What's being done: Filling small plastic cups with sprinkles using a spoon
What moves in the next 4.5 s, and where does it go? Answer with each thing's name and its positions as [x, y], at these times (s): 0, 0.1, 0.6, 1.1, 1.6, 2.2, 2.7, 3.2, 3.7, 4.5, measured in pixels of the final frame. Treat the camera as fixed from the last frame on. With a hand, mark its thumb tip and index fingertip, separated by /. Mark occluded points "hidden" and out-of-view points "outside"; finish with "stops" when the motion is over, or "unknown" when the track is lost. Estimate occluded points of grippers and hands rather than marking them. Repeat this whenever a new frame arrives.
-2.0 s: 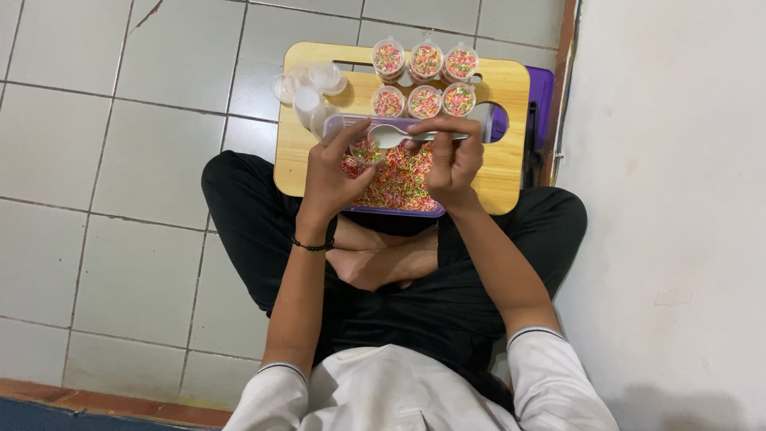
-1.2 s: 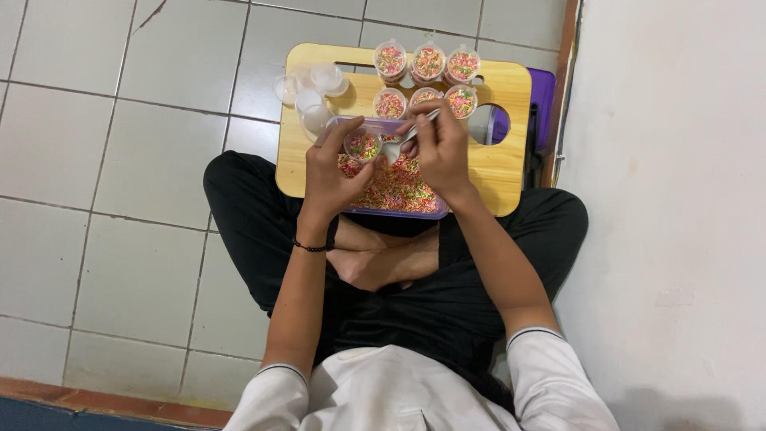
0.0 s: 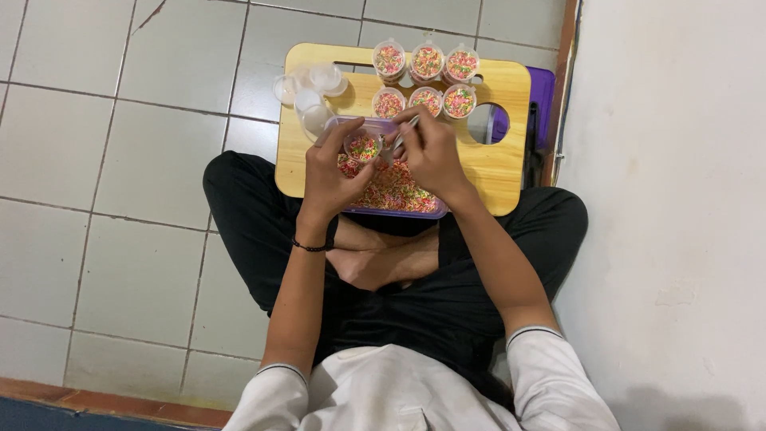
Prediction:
small metal spoon: [399, 140] [403, 135] [408, 125] [402, 135] [412, 129] [418, 118] [390, 135] [400, 134] [407, 135] [439, 126]
right hand: [404, 126]/[394, 123] [421, 114]/[411, 111] [444, 128]/[435, 121] [412, 119]/[402, 119] [434, 109]/[425, 103] [439, 114]/[434, 106] [387, 142]/[380, 137] [394, 138]/[387, 133] [407, 126]/[397, 121] [465, 132]/[453, 125]

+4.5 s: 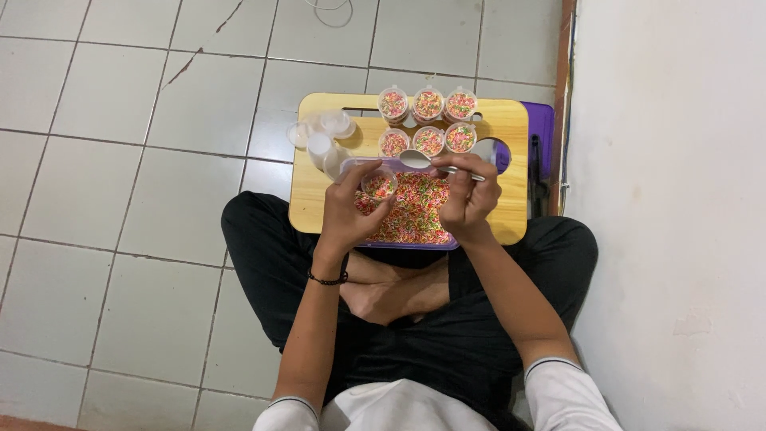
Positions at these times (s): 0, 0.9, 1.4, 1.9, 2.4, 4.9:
small metal spoon: [438, 165] [430, 159] [432, 159] [412, 182] stops
right hand: [462, 170]/[451, 164] [458, 143]/[446, 137] [456, 155]/[442, 151] [535, 268]/[477, 165] outside/[755, 394] unknown

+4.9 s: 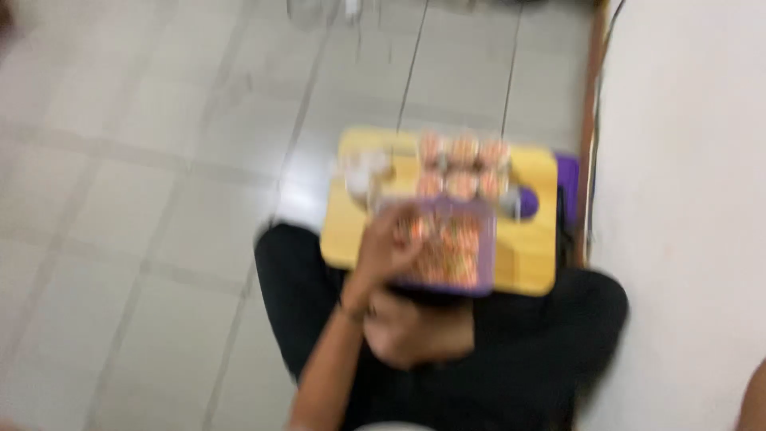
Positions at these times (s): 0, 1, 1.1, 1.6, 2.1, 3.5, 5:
small metal spoon: [440, 216] [440, 216] [440, 216] [440, 216] [440, 216] [445, 208] [476, 193]
small clear plastic cup with sprinkles: [413, 227] [410, 214] stops
left hand: [422, 240]/[417, 204] [425, 229]/[419, 193] stops

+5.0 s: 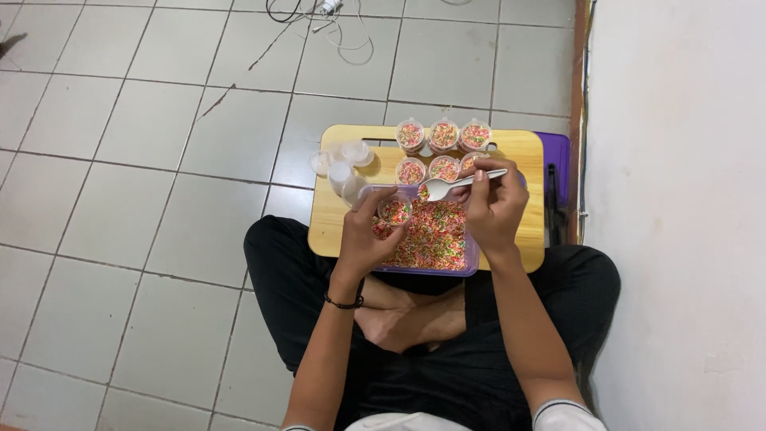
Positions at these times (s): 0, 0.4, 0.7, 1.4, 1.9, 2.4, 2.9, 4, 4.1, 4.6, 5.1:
small metal spoon: [456, 183] [446, 190] [423, 203] [444, 187] [426, 202] [459, 183] [431, 208] [430, 205] [421, 208] [455, 188] [453, 189]
right hand: [475, 173]/[470, 168] [457, 182]/[451, 180] [418, 206]/[412, 203] [466, 183]/[460, 183] [421, 207]/[417, 203] [480, 175]/[474, 172] [435, 194]/[430, 191] [434, 198]/[430, 195] [419, 215]/[415, 212] [475, 174]/[472, 170] [470, 188]/[466, 186]

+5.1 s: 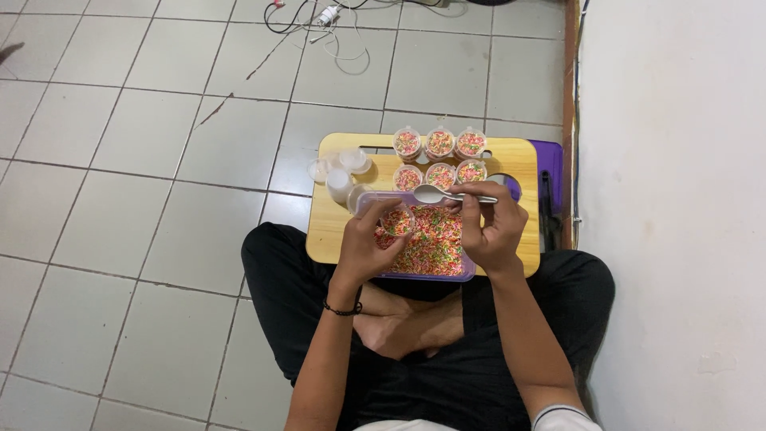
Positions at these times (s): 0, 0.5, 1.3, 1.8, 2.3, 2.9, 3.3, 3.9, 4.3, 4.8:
small metal spoon: [450, 195] [421, 216] [447, 198] [430, 212] [450, 194] [416, 219] [450, 195] [430, 208] [430, 208] [446, 193]
left hand: [412, 237]/[402, 201] [403, 229]/[394, 192] [407, 233]/[398, 196] [400, 230]/[393, 191] stops
right hand: [466, 193]/[462, 192] [420, 223]/[412, 220] [457, 194]/[449, 193] [430, 208]/[423, 201] [472, 187]/[470, 180] [417, 227]/[412, 225] [466, 187]/[465, 182] [436, 201]/[432, 198] [438, 201]/[435, 194] [457, 195]/[456, 193]

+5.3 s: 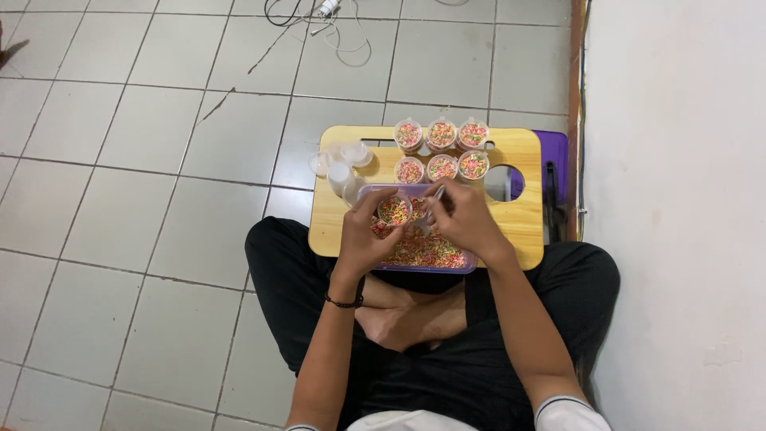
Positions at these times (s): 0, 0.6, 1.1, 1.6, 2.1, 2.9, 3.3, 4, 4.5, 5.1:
small metal spoon: [432, 204] [441, 188] [424, 213] [456, 185] [446, 190] [457, 188] [443, 187] [429, 209] [436, 192] [421, 211]
right hand: [428, 205]/[424, 200] [456, 187]/[453, 186] [424, 220]/[418, 214] [472, 175]/[469, 173] [455, 187]/[448, 186] [471, 180]/[466, 177] [464, 187]/[456, 185] [427, 210]/[420, 209] [458, 186]/[454, 184] [421, 217]/[414, 210]

